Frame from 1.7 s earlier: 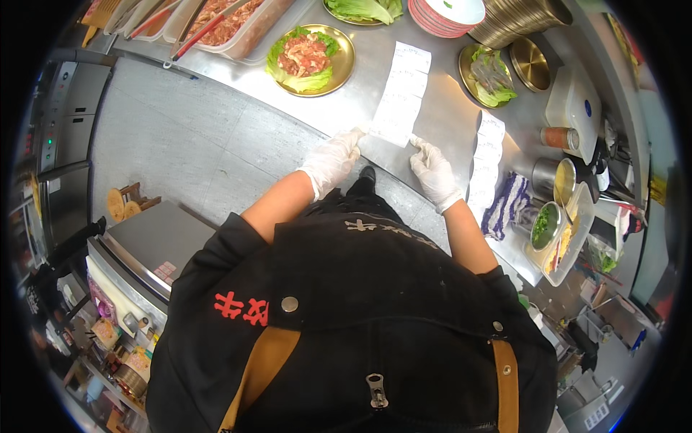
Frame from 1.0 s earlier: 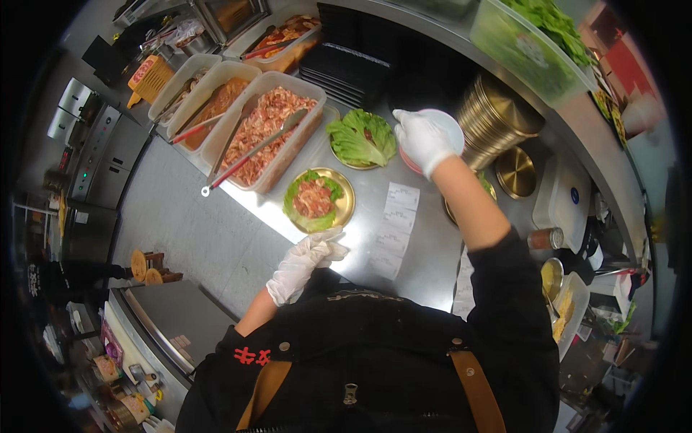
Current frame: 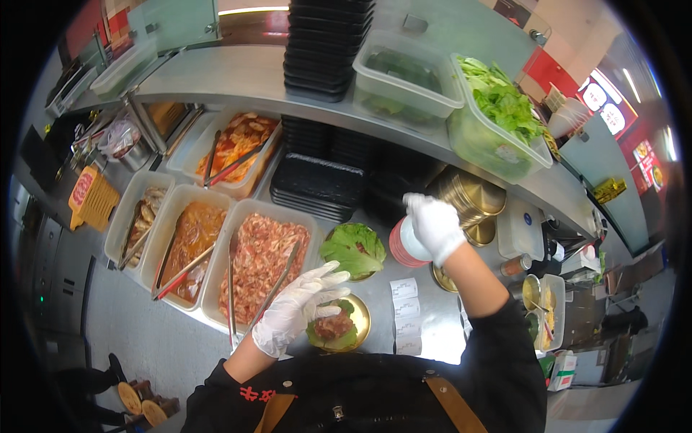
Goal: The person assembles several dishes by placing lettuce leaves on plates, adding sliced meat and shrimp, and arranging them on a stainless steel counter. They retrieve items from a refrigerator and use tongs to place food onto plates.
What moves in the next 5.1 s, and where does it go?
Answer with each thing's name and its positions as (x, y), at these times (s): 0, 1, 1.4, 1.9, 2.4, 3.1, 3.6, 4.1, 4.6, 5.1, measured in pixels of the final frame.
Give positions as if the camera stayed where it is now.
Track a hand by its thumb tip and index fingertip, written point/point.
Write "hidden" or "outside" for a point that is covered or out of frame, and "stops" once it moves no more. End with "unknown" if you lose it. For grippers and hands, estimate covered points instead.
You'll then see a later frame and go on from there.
round black plate: (391, 197) (291, 255) (307, 219) (325, 203) (336, 195) (308, 226) (313, 221) (313, 229) (290, 231) (279, 287)
green bamboo leaf: hidden (414, 66) (427, 46) (433, 46) (367, 124) (278, 196) (289, 198) (275, 183) (249, 202) (235, 270)
green bamboo leaf: hidden hidden hidden hidden (375, 134) (328, 208) (336, 193) (299, 218) (286, 236) (272, 292)
green bamboo leaf: hidden hidden hidden hidden hidden hidden (340, 180) (303, 200) (419, 35) hidden
left hand: (317, 280)/(334, 267) (254, 251)/(268, 241) (263, 211)/(281, 202) (284, 205)/(299, 192) (296, 179)/(329, 172) (292, 238)/(295, 220) (298, 233)/(301, 218) (297, 228)/(304, 214) (271, 243)/(279, 227) (280, 309)/(270, 286)
right hand: (417, 213)/(415, 212) (417, 63)/(426, 58) (425, 51)/(431, 50) (434, 45)/(446, 45) (376, 96)/(372, 89) (341, 159)/(351, 166) (353, 138)/(361, 139) (304, 191)/(304, 194) (469, 12)/(472, 14) (307, 294)/(286, 264)

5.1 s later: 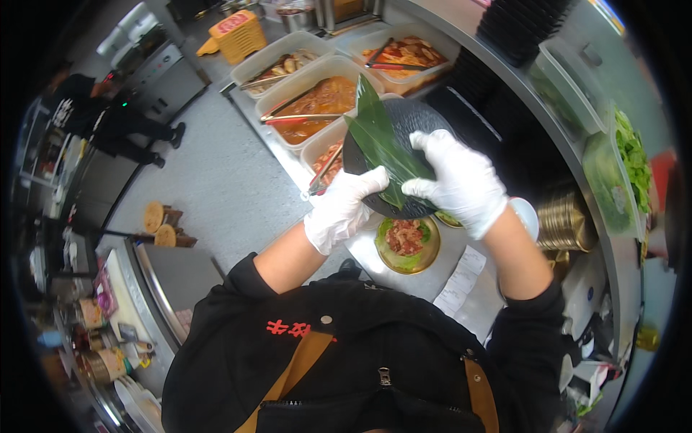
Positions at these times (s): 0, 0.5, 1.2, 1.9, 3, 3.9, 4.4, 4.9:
round black plate: (400, 157) (297, 206) (175, 173) (194, 98) (250, 57) (253, 56) (256, 54) (253, 60)
green bamboo leaf: (374, 119) (271, 197) (165, 167) (183, 92) (254, 47) stops
green bamboo leaf: (391, 157) (299, 194) (181, 158) (194, 83) (254, 57) (257, 55) (263, 50) (259, 58)
steel tongs: (265, 75) (265, 75) (265, 75) (265, 75) (309, 71) (298, 71) (248, 51) (303, 55)
small marinated fish: hidden hidden hidden hidden hidden (295, 69) (250, 49) (253, 58)
left hand: (389, 175)/(392, 154) (284, 227)/(295, 214) (170, 188)/(177, 181) (186, 112)/(193, 106) (237, 59)/(245, 61) (241, 60)/(251, 61) (245, 60)/(256, 57) (240, 65)/(251, 63)
right hand: (419, 179)/(421, 141) (323, 219)/(336, 217) (182, 170)/(185, 167) (188, 119)/(185, 105) (296, 87)/(321, 71) (305, 92)/(315, 78) (261, 66)/(267, 50) (324, 74)/(328, 61)

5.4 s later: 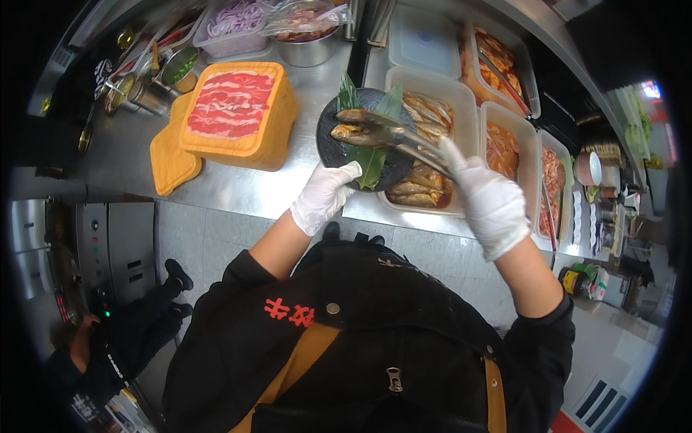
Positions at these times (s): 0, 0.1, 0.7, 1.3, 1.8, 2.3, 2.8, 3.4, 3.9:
round black plate: (367, 139) (364, 143) (341, 155) (346, 152) (348, 151) (358, 134) (349, 137) (424, 142) (576, 255)
green bamboo leaf: (348, 103) (344, 106) (318, 119) (322, 116) (326, 114) (336, 101) (325, 101) (417, 85) (591, 224)
green bamboo leaf: (378, 135) (376, 138) (352, 151) (356, 148) (358, 147) (371, 128) (361, 132) (440, 141) (580, 253)
steel tongs: (409, 141) (407, 157) (439, 136) (468, 126) (441, 140) (422, 161) (480, 127) (433, 189) (433, 189)
small marinated fish: (360, 135) (357, 143) (334, 156) (339, 155) (342, 151) (353, 133) (341, 135) (417, 134) (576, 246)
small marinated fish: (368, 118) (360, 126) (337, 138) (342, 137) (344, 134) (357, 116) (347, 119) (414, 115) (573, 225)
small marinated fish: hidden hidden hidden hidden (415, 130) (390, 149) (348, 152) (414, 159) (568, 258)
left hand: (356, 167)/(362, 147) (352, 170)/(359, 155) (327, 185)/(335, 175) (330, 181)/(339, 174) (332, 177)/(342, 170) (354, 161)/(360, 135) (340, 167)/(351, 149) (393, 175)/(401, 141) (561, 265)/(566, 247)
right hand: (473, 181)/(450, 138) (462, 189)/(443, 144) (479, 158)/(465, 132) (498, 158)/(495, 129) (481, 169)/(471, 152) (487, 189)/(462, 152) (509, 178)/(511, 133) (440, 185)/(459, 164) (578, 284)/(571, 271)

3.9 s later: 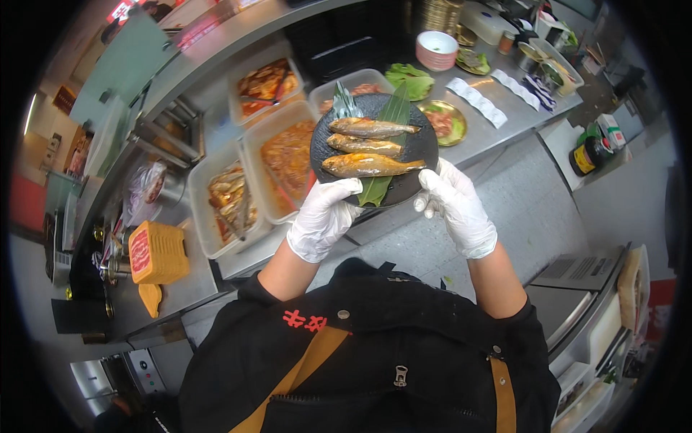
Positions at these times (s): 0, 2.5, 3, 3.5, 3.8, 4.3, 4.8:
round black plate: (374, 150) hidden hidden hidden hidden hidden outside
white order ticket strip: (477, 102) (477, 102) (477, 102) (477, 102) (476, 104) (485, 86) outside
left hand: (350, 183)/(359, 157) (477, 139)/(469, 141) (496, 148)/(488, 130) (494, 141)/(488, 137) (493, 149)/(484, 135) (482, 143)/(470, 135) (472, 119)/(456, 107)

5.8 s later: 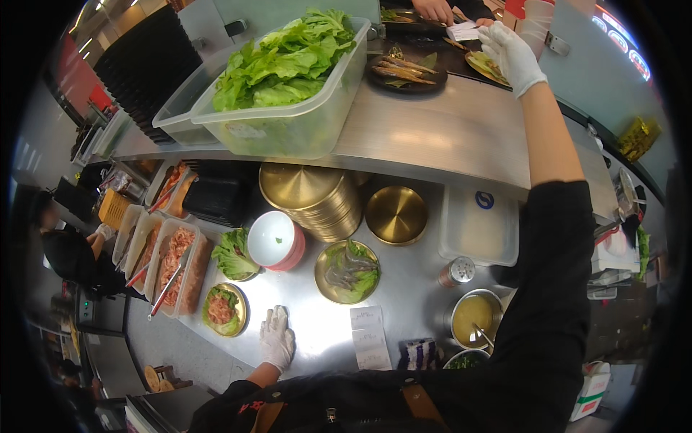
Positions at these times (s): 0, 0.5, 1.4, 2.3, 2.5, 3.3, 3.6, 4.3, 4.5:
round black plate: (407, 74) (407, 74) (407, 74) (407, 74) (407, 74) (407, 74) (407, 74) (408, 70) (419, 58)
white order ticket strip: (465, 31) hidden hidden (528, 87) (528, 87) (528, 87) (528, 87) hidden hidden
white order ticket strip: (370, 339) (370, 339) (307, 330) (306, 333) (306, 333) (305, 330) (309, 328) (330, 318) (330, 318)
gold plate with shrimp and lettuce: (347, 272) (347, 272) (347, 272) (347, 271) (350, 272) (390, 276) stops
left hand: (289, 333)/(283, 310) (291, 327)/(285, 305) (270, 330)/(264, 309) (279, 331)/(263, 312) (278, 330)/(262, 311) (277, 329)/(261, 310) (276, 329)/(261, 310) (275, 334)/(262, 315) (275, 336)/(263, 317)
right hand: (494, 27)/(487, 23) (474, 234)/(468, 186) (307, 342)/(316, 316) (375, 273)/(380, 269) (376, 275)/(380, 270) (310, 344)/(312, 311) (312, 350)/(303, 315) (375, 81)/(368, 82) (398, 68)/(395, 63)

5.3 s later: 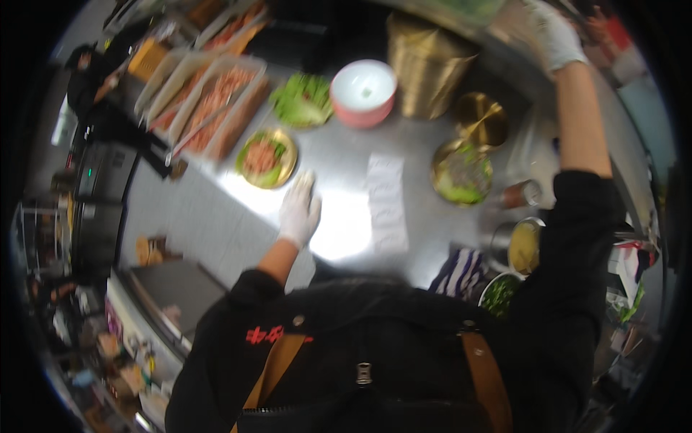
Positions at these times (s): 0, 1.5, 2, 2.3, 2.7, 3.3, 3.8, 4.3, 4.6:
large gold plate: hidden hidden hidden hidden (430, 40) (402, 89) (326, 160) (304, 144) (285, 134)
small gold plate: (481, 120) (481, 120) (481, 120) (481, 120) (481, 120) (481, 120) (481, 120) (493, 128) (491, 138)
left hand: (317, 198)/(310, 175) (319, 193)/(312, 171) (320, 200)/(313, 175) (288, 208)/(293, 195) (249, 166)/(260, 166) (270, 138)/(297, 137) (300, 150)/(311, 150) (276, 141)/(290, 138) (269, 148)/(283, 139)
right hand: (530, 7)/outside (374, 218)/(401, 185) (371, 184)/(393, 156) (411, 177)/(419, 163) (485, 62)/(486, 69) (482, 116)/(480, 104) (495, 142)/(500, 150) (519, 147)/(522, 150) (523, 154)/(526, 143)

